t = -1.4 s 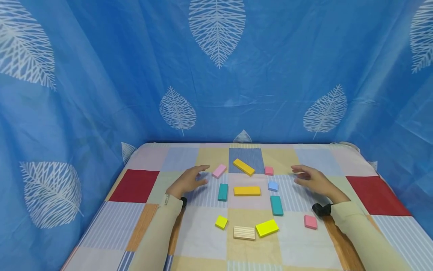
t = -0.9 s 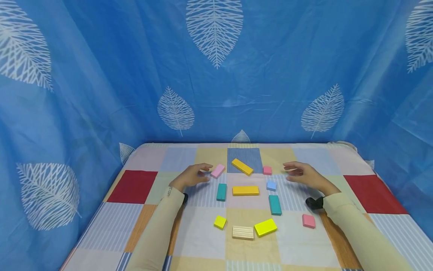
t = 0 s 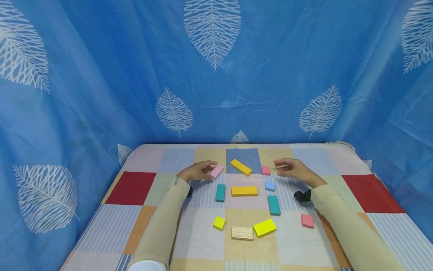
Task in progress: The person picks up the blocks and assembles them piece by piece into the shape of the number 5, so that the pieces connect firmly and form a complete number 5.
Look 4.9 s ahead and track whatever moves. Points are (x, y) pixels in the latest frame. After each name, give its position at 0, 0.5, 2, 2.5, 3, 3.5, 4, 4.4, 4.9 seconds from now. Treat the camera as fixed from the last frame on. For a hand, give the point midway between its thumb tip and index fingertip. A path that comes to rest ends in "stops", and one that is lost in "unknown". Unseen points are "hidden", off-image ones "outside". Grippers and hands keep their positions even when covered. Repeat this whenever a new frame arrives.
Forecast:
right hand: (277, 168) (271, 166) (252, 168) (249, 173) (250, 172) (252, 170) stops

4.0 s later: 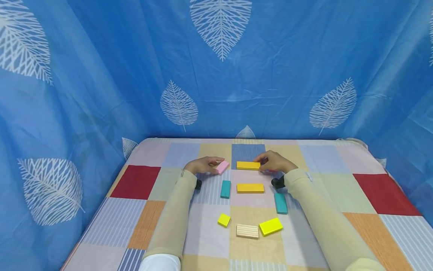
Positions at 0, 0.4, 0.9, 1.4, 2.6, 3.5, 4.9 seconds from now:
light pink rectangular block: (223, 167) (223, 167) (222, 166) (222, 167) (224, 168) (229, 168) (233, 168)
left hand: (223, 166) (223, 166) (223, 166) (222, 166) (223, 168) (228, 168) (233, 169)

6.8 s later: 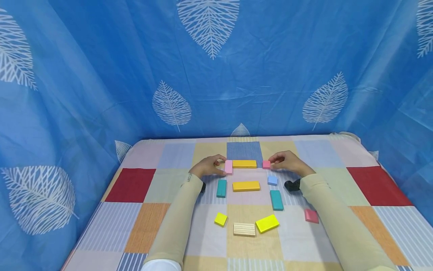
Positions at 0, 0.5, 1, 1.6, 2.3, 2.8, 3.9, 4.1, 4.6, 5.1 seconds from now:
left hand: (228, 168) (228, 168) (228, 168) (228, 168) (229, 168) (228, 167) (222, 170) (223, 174) (222, 180) (222, 186)
right hand: (272, 165) (268, 164) (266, 164) (265, 164) (265, 163) (265, 163) (266, 162) (265, 164) (263, 169) (261, 175)

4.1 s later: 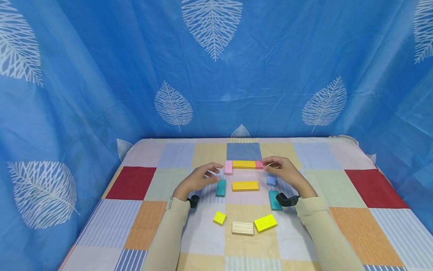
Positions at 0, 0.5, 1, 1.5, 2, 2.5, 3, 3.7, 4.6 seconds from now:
teal rectangular block: (221, 188) (221, 188) (221, 188) (221, 188) (221, 188) (223, 186) (225, 185) (226, 183) (228, 181)
left hand: (222, 174) (222, 180) (221, 186) (219, 189) (219, 190) (221, 189) (222, 187) (224, 186) (225, 184)
right hand: (264, 165) (262, 170) (261, 175) (259, 184) stops

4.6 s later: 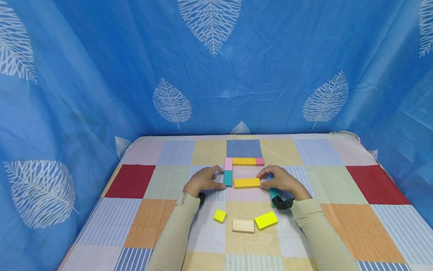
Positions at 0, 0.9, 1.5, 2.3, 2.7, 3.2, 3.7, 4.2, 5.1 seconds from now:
right hand: (260, 184) (260, 185) (260, 186) (259, 187) (259, 187) (265, 175) (273, 173) (275, 176) (267, 175)

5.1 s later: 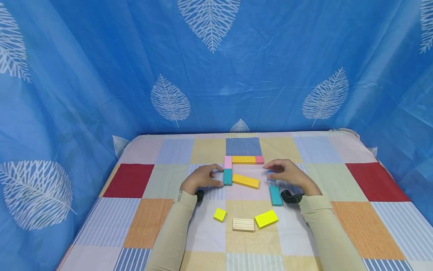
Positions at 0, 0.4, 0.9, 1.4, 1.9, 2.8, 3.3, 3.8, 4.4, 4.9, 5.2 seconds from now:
right hand: (267, 173) (261, 176) (258, 184) (257, 186) (257, 182) (257, 180) (264, 174) (275, 175) (276, 179) (274, 178) (272, 179)

